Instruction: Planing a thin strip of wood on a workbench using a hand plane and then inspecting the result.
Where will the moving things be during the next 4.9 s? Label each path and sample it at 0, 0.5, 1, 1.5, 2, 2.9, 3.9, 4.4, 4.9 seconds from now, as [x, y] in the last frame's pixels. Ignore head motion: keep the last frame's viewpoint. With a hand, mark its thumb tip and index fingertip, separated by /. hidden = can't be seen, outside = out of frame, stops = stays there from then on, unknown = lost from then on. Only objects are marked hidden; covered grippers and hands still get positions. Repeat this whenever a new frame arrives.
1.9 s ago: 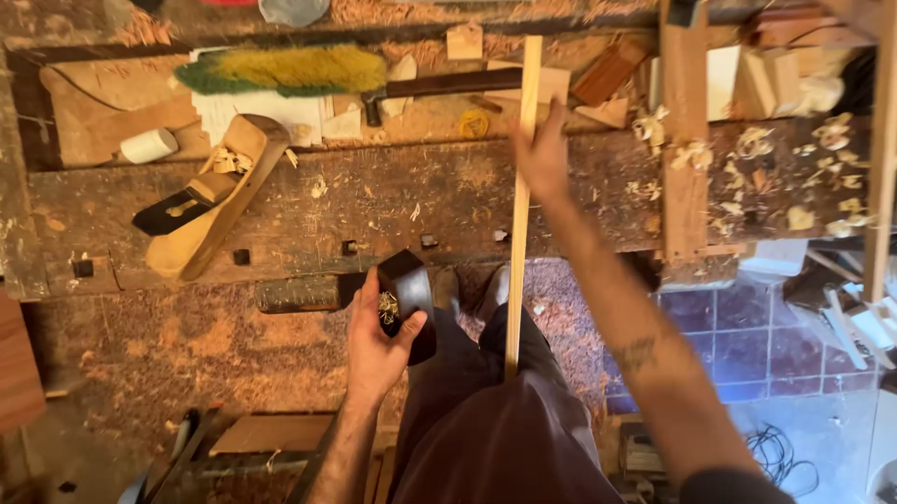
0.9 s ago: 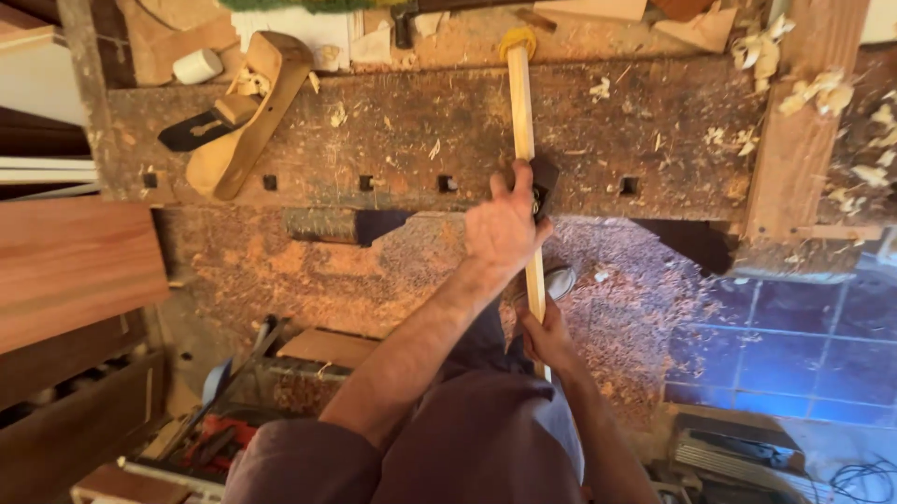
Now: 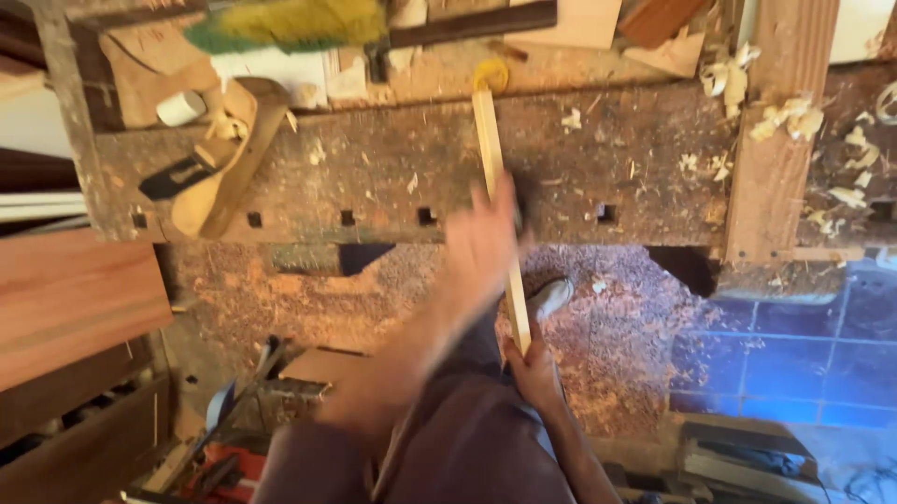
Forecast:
dark wooden hand plane: [507, 210] [421, 79] [488, 273] [418, 100] [465, 196] [478, 279] [465, 279] [417, 122] [416, 111]
left hand: [543, 233]/[502, 171] [441, 34]/[421, 21] [505, 304]/[480, 246] [440, 65]/[419, 52] [502, 212]/[455, 153] [500, 308]/[475, 249] [492, 294]/[458, 248] [460, 126]/[393, 66] [463, 86]/[405, 62]
right hand: [507, 341]/[523, 318] [512, 353]/[530, 335] [506, 348]/[525, 312] [511, 360]/[533, 327] [511, 355]/[527, 338] [503, 356]/[522, 322] [516, 356]/[540, 321] stops

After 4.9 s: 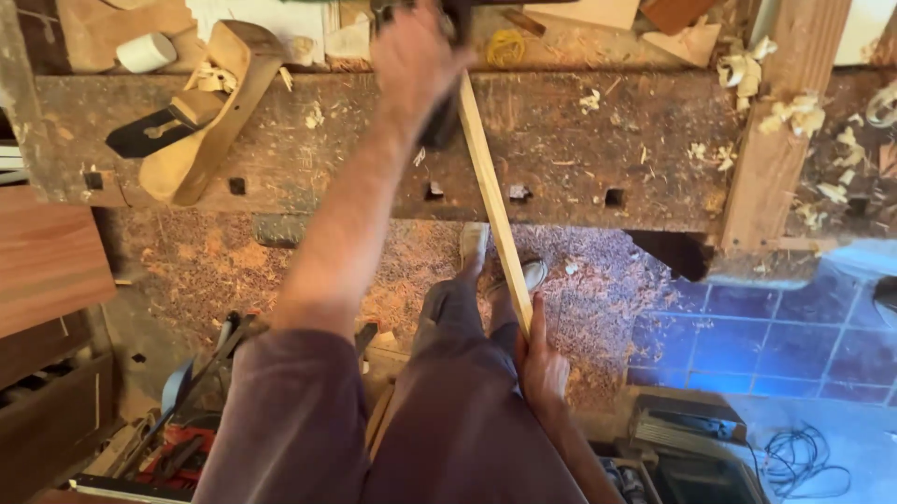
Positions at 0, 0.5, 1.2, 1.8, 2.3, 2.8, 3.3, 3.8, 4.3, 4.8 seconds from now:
dark wooden hand plane: [446, 70] [514, 218] [400, 186] [474, 201] [506, 223] [460, 174] [355, 126] [309, 119] stops
thin pale wood strip: [499, 224] [493, 199] [559, 247] outside [884, 102] stops
left hand: [492, 47]/[430, 15] [535, 246]/[497, 189] [407, 185]/[366, 130] [556, 200]/[498, 160] [634, 217]/[566, 170] [572, 176]/[512, 131] [387, 163]/[375, 88] [513, 262]/[536, 182] outside [453, 385]/[478, 364]
right hand: [517, 334]/[541, 298] [520, 328]/[540, 292] [583, 343]/[608, 315] outside outside outside outside outside outside outside

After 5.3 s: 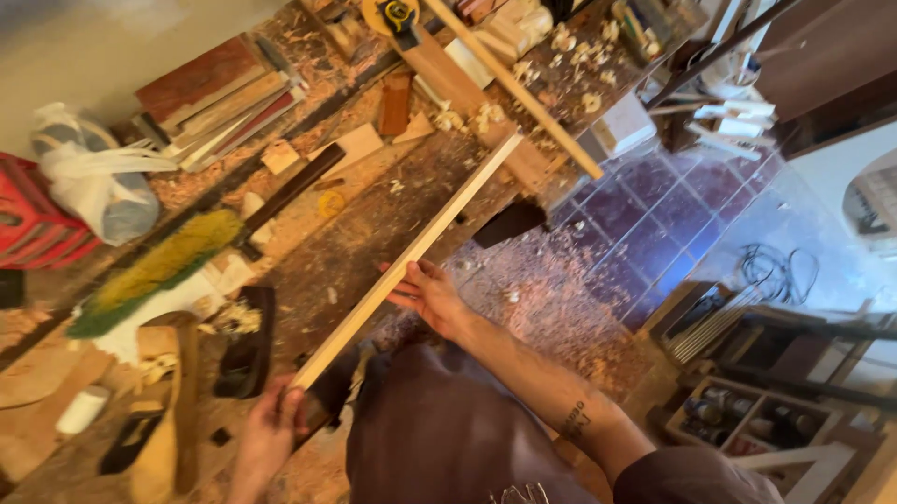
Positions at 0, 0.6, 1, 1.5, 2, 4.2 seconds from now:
dark wooden hand plane: [245, 342] [245, 342] [245, 342] [247, 311] [359, 291] [514, 159]
thin pale wood strip: [409, 260] [400, 276] [440, 259] stops
left hand: [297, 392]/[301, 382] [267, 401]/[259, 388] [239, 405]/[231, 404] [238, 332]/[194, 302] [342, 307]/[320, 264] [475, 123]/[484, 111]
right hand: [409, 263]/[395, 265] [372, 286]/[386, 280] [385, 289]/[403, 277] [398, 312]/[400, 303] [356, 231]/[368, 214] [537, 72]/[544, 80]

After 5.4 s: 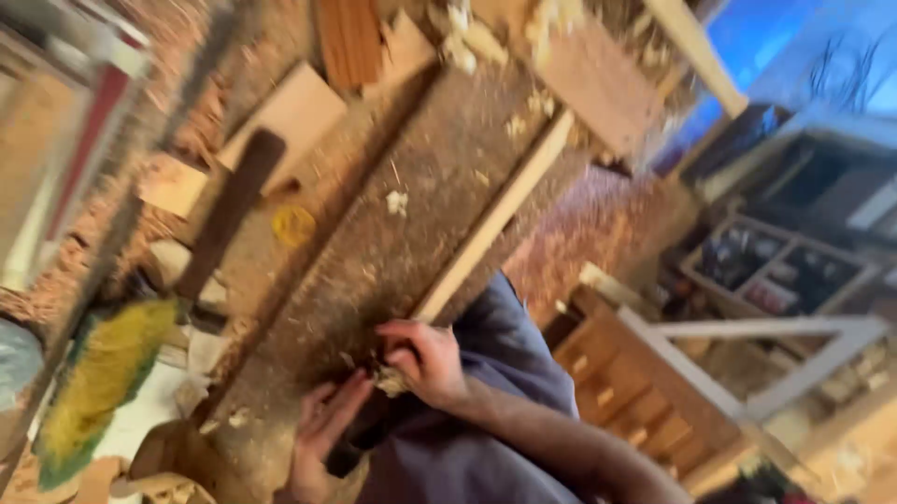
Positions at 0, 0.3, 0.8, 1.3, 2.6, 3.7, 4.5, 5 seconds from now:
dark wooden hand plane: [376, 399] [582, 163] [381, 417] [573, 245] [377, 388] [596, 229] [554, 195] [324, 483]
left hand: [354, 421]/[364, 394] [552, 219]/[558, 152] [363, 430]/[371, 402] [529, 279]/[530, 202] [373, 428]/[363, 379] [558, 277]/[549, 203] [555, 259]/[541, 196] [339, 500]/[316, 456]
right hand: [401, 352]/[388, 335] [641, 75]/[620, 88] [415, 358]/[396, 351] [709, 140]/[675, 114] [557, 138]/[537, 137] [725, 61]/[706, 69] [674, 89]/[655, 80] [356, 407]/[340, 392]

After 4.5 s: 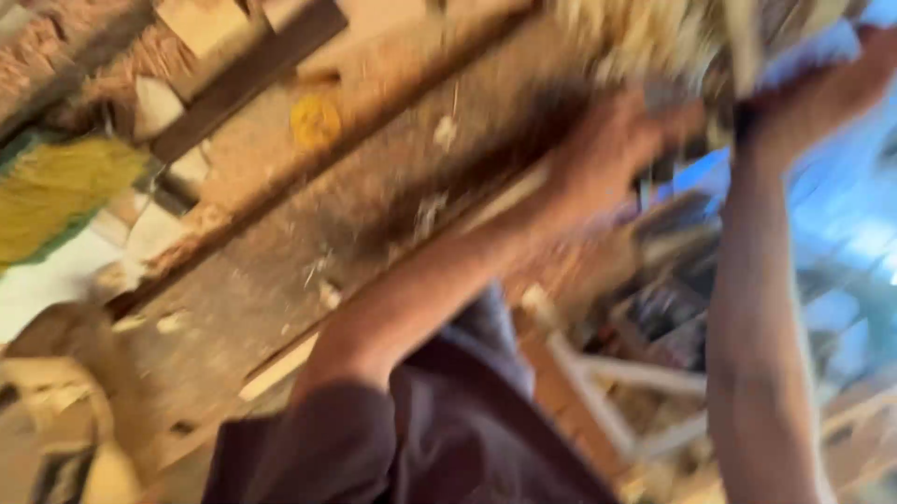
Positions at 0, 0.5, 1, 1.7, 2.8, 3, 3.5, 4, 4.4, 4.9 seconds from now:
dark wooden hand plane: [687, 140] [347, 364] [721, 201] [555, 185] outside outside outside outside [333, 485] [676, 143]
thin pale wood strip: [484, 217] [484, 217] [484, 217] [484, 217] [366, 306] [495, 351] [424, 308] [424, 294] [498, 142] [498, 142]
left hand: [669, 203]/[705, 123] [351, 390]/[342, 334] [668, 209]/[678, 146] [544, 231]/[534, 161] outside outside outside outside outside/[310, 468] [686, 157]/[716, 86]
right hand: [865, 63]/[841, 52] [419, 289]/[392, 273] outside/[886, 64] [659, 104]/[618, 110] [411, 412]/[425, 416] [441, 457]/[516, 489] [399, 364]/[448, 348] [402, 329]/[464, 321] [466, 373]/[496, 354] [791, 68]/[789, 53]

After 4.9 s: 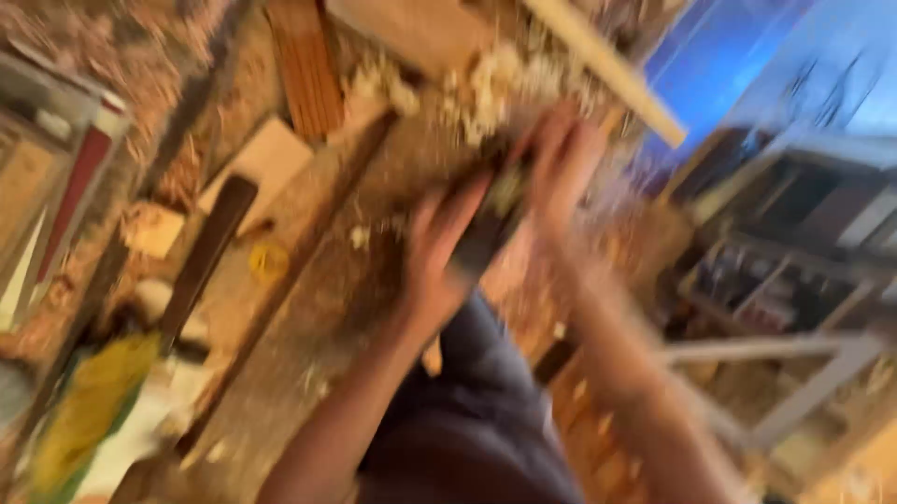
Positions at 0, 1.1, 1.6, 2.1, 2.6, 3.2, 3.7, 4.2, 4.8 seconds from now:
dark wooden hand plane: [493, 210] [508, 224] [558, 75] [365, 365] [603, 151] [527, 166] [410, 390] [470, 247] [421, 453]
left hand: [506, 219]/[484, 168] [500, 294]/[492, 224] [545, 148]/[528, 82] [389, 385]/[355, 335] [567, 228]/[562, 142] [523, 214]/[503, 153] [419, 413]/[392, 366] [459, 272]/[449, 228] [427, 488]/[408, 422]
right hand: [566, 108]/[565, 92] [600, 157]/[573, 144] [529, 185]/[510, 188] [381, 297]/[377, 292] [740, 50]/[677, 54] [558, 132]/[539, 152] [460, 301]/[438, 332] [535, 154]/[498, 180] [447, 411]/[436, 376]

